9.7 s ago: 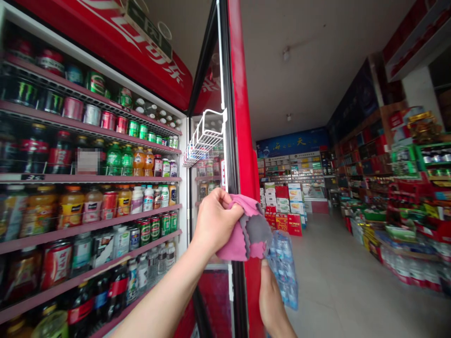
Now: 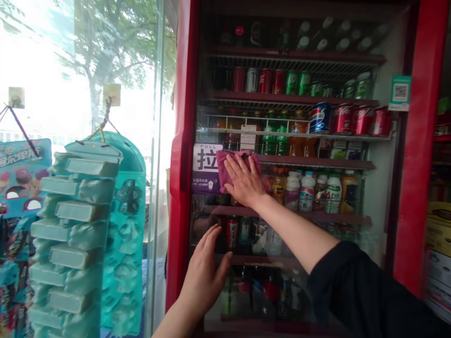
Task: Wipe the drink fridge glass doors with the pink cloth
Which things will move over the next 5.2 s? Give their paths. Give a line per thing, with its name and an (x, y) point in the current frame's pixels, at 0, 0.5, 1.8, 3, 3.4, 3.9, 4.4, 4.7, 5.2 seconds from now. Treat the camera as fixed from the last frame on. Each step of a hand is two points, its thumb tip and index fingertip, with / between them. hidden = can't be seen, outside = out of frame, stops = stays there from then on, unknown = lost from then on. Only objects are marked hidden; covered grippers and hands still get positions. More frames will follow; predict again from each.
pink cloth: (237, 171) (206, 187) (281, 167) (377, 175) (321, 180) (238, 188) (253, 188) (276, 190) (335, 194)
left hand: (226, 252)/(220, 229) (208, 237)/(198, 215) (262, 216)/(256, 190) (286, 225)/(282, 198) (262, 230)/(255, 202) (242, 233)/(233, 204) (251, 237)/(245, 210) (264, 239)/(262, 212) (287, 246)/(287, 218)
right hand: (225, 184)/(224, 161) (193, 200)/(190, 179) (269, 179)/(271, 156) (357, 183)/(375, 161) (300, 190)/(313, 168) (226, 204)/(223, 184) (240, 203)/(241, 181) (264, 205)/(264, 182) (314, 207)/(318, 183)

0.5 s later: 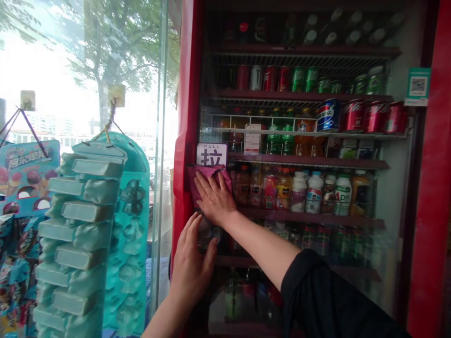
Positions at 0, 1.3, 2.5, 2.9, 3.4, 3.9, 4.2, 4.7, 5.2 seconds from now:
pink cloth: (209, 187) (287, 166) (392, 175) (331, 181) (242, 188) (257, 188) (282, 190) (346, 195) (402, 211)
left hand: (212, 239)/(202, 216) (267, 218)/(261, 191) (292, 227)/(289, 199) (267, 232)/(260, 203) (247, 235)/(237, 205) (256, 239)/(250, 211) (270, 242)/(267, 214) (294, 249)/(294, 221) (299, 251)/(301, 224)
right hand: (196, 200)/(194, 179) (275, 179)/(276, 155) (370, 184)/(390, 160) (308, 190)/(321, 168) (230, 205)/(227, 185) (244, 204)/(245, 181) (269, 207)/(269, 182) (322, 209)/(327, 183) (377, 217)/(394, 194)

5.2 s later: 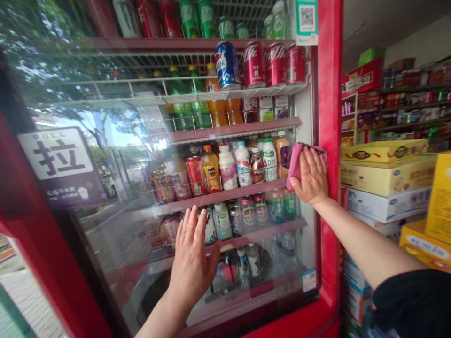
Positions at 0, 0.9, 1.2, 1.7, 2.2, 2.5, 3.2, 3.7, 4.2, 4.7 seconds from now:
pink cloth: (306, 167) (230, 190) (184, 199) (108, 225) (89, 230) (112, 231) (197, 215) (253, 195) (302, 187) (291, 197)
left hand: (214, 241)/(205, 213) (163, 260)/(141, 233) (126, 272)/(90, 249) (60, 303)/(6, 282) (75, 293)/(34, 266) (96, 286)/(62, 256) (180, 264)/(162, 234) (220, 256)/(208, 226) (236, 253)/(224, 223) (218, 259)/(204, 230)
right hand: (289, 179)/(300, 151) (212, 208)/(218, 180) (166, 220)/(166, 190) (81, 254)/(73, 222) (55, 262)/(53, 232) (92, 258)/(75, 235) (184, 239)/(172, 217) (238, 217)/(235, 192) (282, 199)/(289, 176) (274, 201)/(296, 185)

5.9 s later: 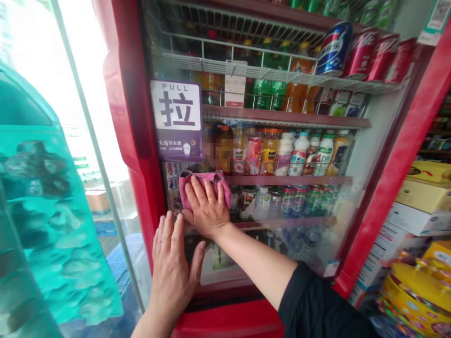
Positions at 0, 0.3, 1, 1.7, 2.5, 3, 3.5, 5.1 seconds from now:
pink cloth: (204, 190) (183, 194) (204, 200) (270, 200) (342, 197) (361, 190) (316, 162) (291, 149)
left hand: (201, 242)/(182, 215) (190, 246)/(169, 219) (214, 239)/(198, 212) (267, 236)/(262, 208) (304, 237)/(301, 209) (289, 231)/(285, 204) (267, 228)/(258, 199) (279, 224)/(274, 192)
right hand: (181, 211)/(184, 185) (163, 215)/(160, 191) (195, 219)/(185, 201) (258, 219)/(255, 200) (321, 203)/(328, 185) (345, 187)/(369, 180) (294, 168)/(319, 149) (277, 167)/(277, 141)

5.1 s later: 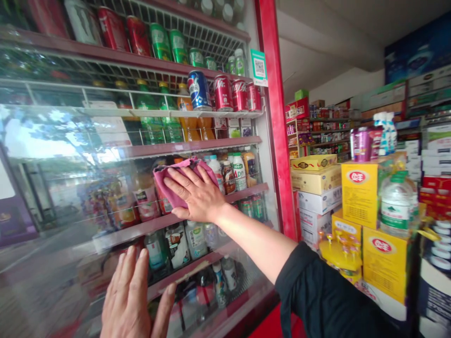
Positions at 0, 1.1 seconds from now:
pink cloth: (185, 183) (261, 147)
right hand: (173, 207)/(164, 180) (249, 145)/(264, 134)

